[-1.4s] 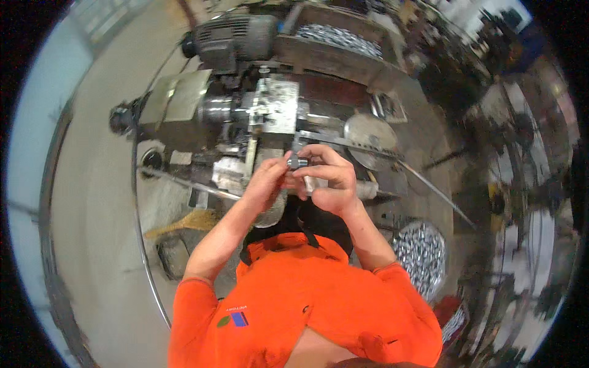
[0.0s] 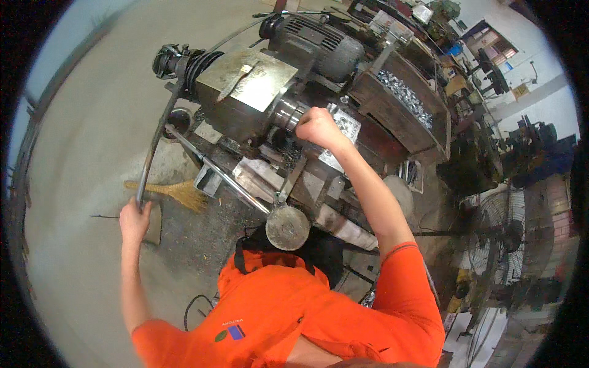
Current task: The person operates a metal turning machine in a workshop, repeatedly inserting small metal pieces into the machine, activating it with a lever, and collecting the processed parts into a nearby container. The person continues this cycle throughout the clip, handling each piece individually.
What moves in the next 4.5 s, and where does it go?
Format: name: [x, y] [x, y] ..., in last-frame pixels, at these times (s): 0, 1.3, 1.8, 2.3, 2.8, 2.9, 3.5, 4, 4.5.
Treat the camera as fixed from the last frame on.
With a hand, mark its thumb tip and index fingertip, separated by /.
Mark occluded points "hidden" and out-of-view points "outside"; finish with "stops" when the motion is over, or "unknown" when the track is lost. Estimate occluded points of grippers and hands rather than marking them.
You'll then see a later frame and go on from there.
long curved steel clamping lever: [144, 177] [130, 160] [130, 160] [130, 160] [130, 160] [130, 160] [130, 160] [130, 160] [137, 156]
steel feed lever with large disc: hidden [415, 257] [382, 262] [379, 263] [419, 260] [420, 261] [422, 267] stops
shiny steel tool carriage block: [342, 132] [342, 132] [335, 136] [331, 135] [331, 137] [337, 135] stops
left hand: [148, 204]/[139, 209] [179, 165]/[174, 157] [191, 138]/[190, 144] [189, 139]/[187, 152] [191, 140]/[190, 148] [180, 140]/[183, 147] [203, 182]/[195, 181] [200, 193]/[195, 184] [130, 172]/[123, 179]
right hand: [303, 131]/[303, 128] [412, 270]/[423, 260] [371, 288]/[374, 288] [361, 290]/[366, 289] [417, 258]/[426, 255] [412, 258]/[426, 256] [365, 266]/[370, 260] [375, 205]/[379, 192] [293, 134]/[295, 127]

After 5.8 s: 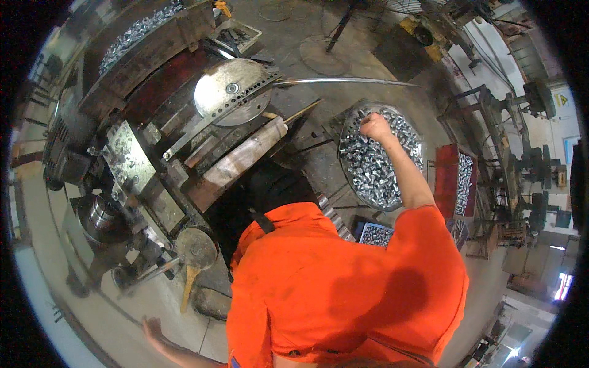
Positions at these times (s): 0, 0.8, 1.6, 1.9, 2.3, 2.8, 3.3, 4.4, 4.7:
long curved steel clamping lever: [124, 311] [124, 311] [124, 311] [124, 311] [170, 333] [167, 331] [138, 338] [146, 343] [146, 343]
steel feed lever with large disc: [345, 80] [345, 80] [345, 80] [345, 80] [345, 80] [345, 80] [345, 80] [322, 120] [313, 132]
steel cross-slide lever with small disc: [152, 273] [152, 273] [152, 273] [152, 273] [152, 273] [152, 273] [152, 273] [151, 286] [149, 283]
small shiny metal piece: [364, 121] [329, 112] [161, 234] [130, 231] [111, 202] stops
left hand: [142, 317]/[144, 314] [135, 321]/[127, 320] [164, 228]/[180, 236] [157, 259]/[149, 247] [172, 342]/[170, 345] [177, 338]/[177, 343] [140, 336]/[136, 338] [132, 285]/[142, 286] [133, 283]/[141, 283]
right hand: [364, 127]/[363, 125] [341, 124]/[327, 116] [194, 229]/[174, 234] [155, 218]/[146, 225] [120, 198]/[121, 192] [110, 202]/[116, 191] [119, 200]/[114, 195] [348, 145]/[349, 134] [338, 164]/[336, 152]

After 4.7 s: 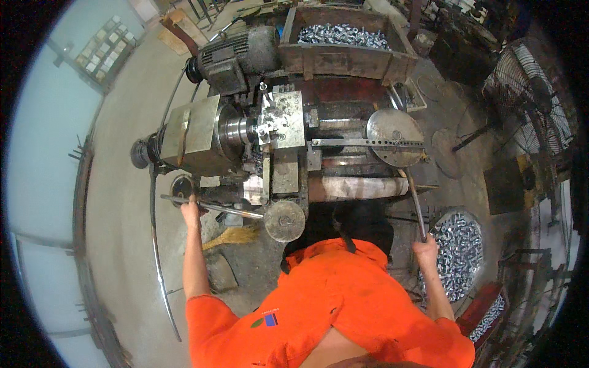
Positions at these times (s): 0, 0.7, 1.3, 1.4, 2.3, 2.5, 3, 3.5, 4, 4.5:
long curved steel clamping lever: [154, 239] [154, 239] [154, 239] [154, 239] [158, 242] [154, 237] [170, 230] [167, 218] stops
steel feed lever with large disc: [418, 208] [463, 181] stops
left hand: [193, 193]/[197, 200] [194, 193]/[201, 200] [237, 214]/[231, 219] [238, 213]/[232, 219] [152, 248]/[152, 249] [151, 245]/[157, 254] [181, 246]/[178, 255] [195, 224]/[187, 218] [233, 187]/[232, 183] [228, 187]/[227, 183]
right hand: [418, 244]/[422, 234] [458, 185]/[473, 171] [406, 212]/[408, 203] [405, 212]/[407, 202] [255, 139]/[257, 133] [250, 141]/[252, 134] [255, 137]/[257, 130] [338, 108]/[327, 85] [459, 226]/[461, 221] [437, 239]/[440, 236]

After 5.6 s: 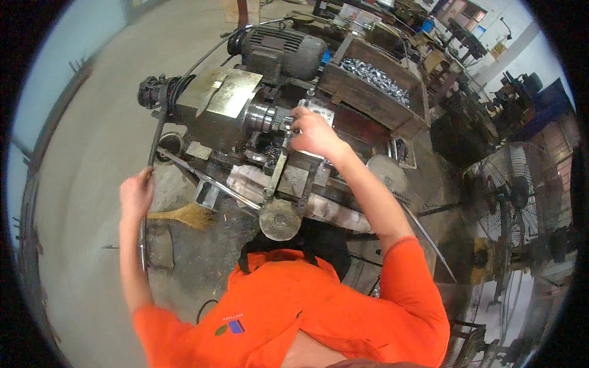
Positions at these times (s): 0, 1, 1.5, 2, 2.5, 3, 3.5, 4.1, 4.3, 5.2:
long curved steel clamping lever: [147, 189] [109, 190] [119, 187] [119, 187] [119, 187] [119, 187] [119, 187] [119, 187] [119, 187] [127, 188]
steel feed lever with large disc: [431, 239] [431, 239] [431, 239] [429, 239] [397, 249] [387, 248] [426, 239] [435, 240] stops
shiny steel tool carriage block: [318, 120] [318, 120] [318, 120] [318, 120] [315, 129] [322, 130] [310, 129] stops
small shiny metal piece: [289, 124] [282, 119] [273, 125] stops
left hand: [153, 179]/[153, 172] [101, 207]/[100, 207] [163, 194]/[161, 193] [187, 194]/[183, 187] [181, 157]/[179, 165] [182, 158]/[179, 167] [183, 157]/[184, 168] [203, 195]/[195, 200] [207, 199]/[198, 196] [123, 197]/[119, 206]
right hand: [300, 142]/[296, 133] [274, 123]/[282, 120] [339, 159]/[338, 150] [416, 235]/[424, 226] [395, 276]/[400, 273] [374, 281]/[378, 279] [423, 247]/[433, 239] [357, 252]/[361, 243] [358, 250]/[361, 241] [273, 134]/[276, 127]

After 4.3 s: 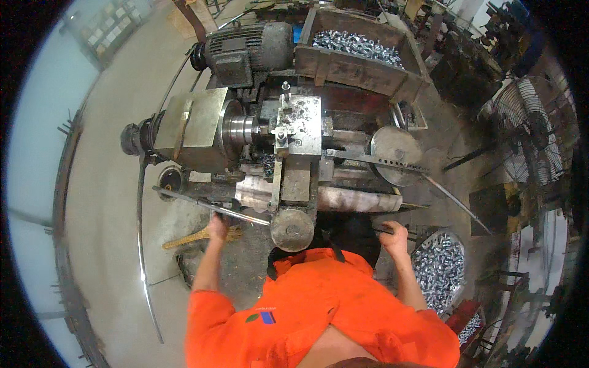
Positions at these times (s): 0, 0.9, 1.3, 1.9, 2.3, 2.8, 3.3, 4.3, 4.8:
long curved steel clamping lever: [139, 235] [143, 234] [147, 243] [168, 244] [162, 235] [161, 220] [160, 215] [158, 217] [159, 225]
left hand: [223, 217]/[214, 217] [141, 245]/[141, 253] [148, 245]/[149, 258] [176, 249]/[171, 260] [170, 244]/[167, 245] [169, 235]/[168, 238] [170, 234]/[170, 237] [168, 237]/[157, 235] [170, 254]/[161, 250]
right hand: [384, 233]/[385, 222] [260, 141]/[262, 133] [266, 142]/[270, 133] [268, 133]/[268, 126] [305, 103]/[311, 101] [367, 96]/[362, 73] [441, 216]/[445, 211] [428, 231]/[428, 232] [384, 172]/[364, 161]

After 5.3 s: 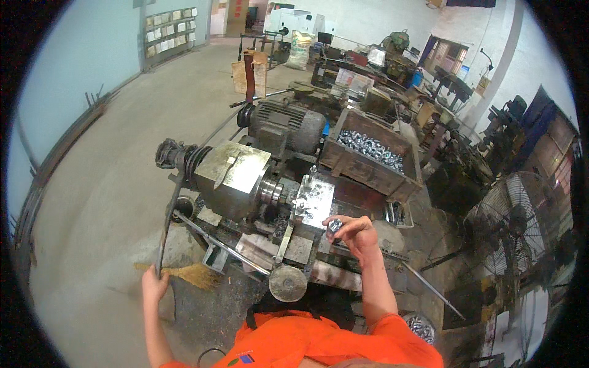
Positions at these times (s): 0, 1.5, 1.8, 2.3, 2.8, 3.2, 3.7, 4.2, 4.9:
long curved steel clamping lever: [163, 239] [161, 250] [159, 252] [158, 250] [123, 235] [130, 237] stops
steel feed lever with large disc: [434, 290] [434, 290] [434, 290] [434, 290] [434, 290] [434, 290] [432, 287] [404, 297] [385, 304]
small shiny metal piece: [334, 227] [286, 194] [284, 191] [285, 191] [282, 195] [280, 197] [280, 197] [280, 197] hidden
left hand: [167, 275]/[155, 268] [165, 275]/[156, 273] [165, 280]/[152, 272] [160, 281]/[152, 280] [110, 249]/[108, 244] [177, 255]/[171, 251] [197, 252]/[195, 247] [196, 219]/[195, 227] [195, 222]/[195, 230]
right hand: [349, 239]/[337, 233] [288, 206]/[284, 202] [284, 194]/[289, 193] [283, 189]/[289, 193] [286, 191]/[289, 191] [327, 220]/[327, 213] [414, 279]/[419, 269] [407, 320]/[412, 318] [381, 332]/[383, 329]

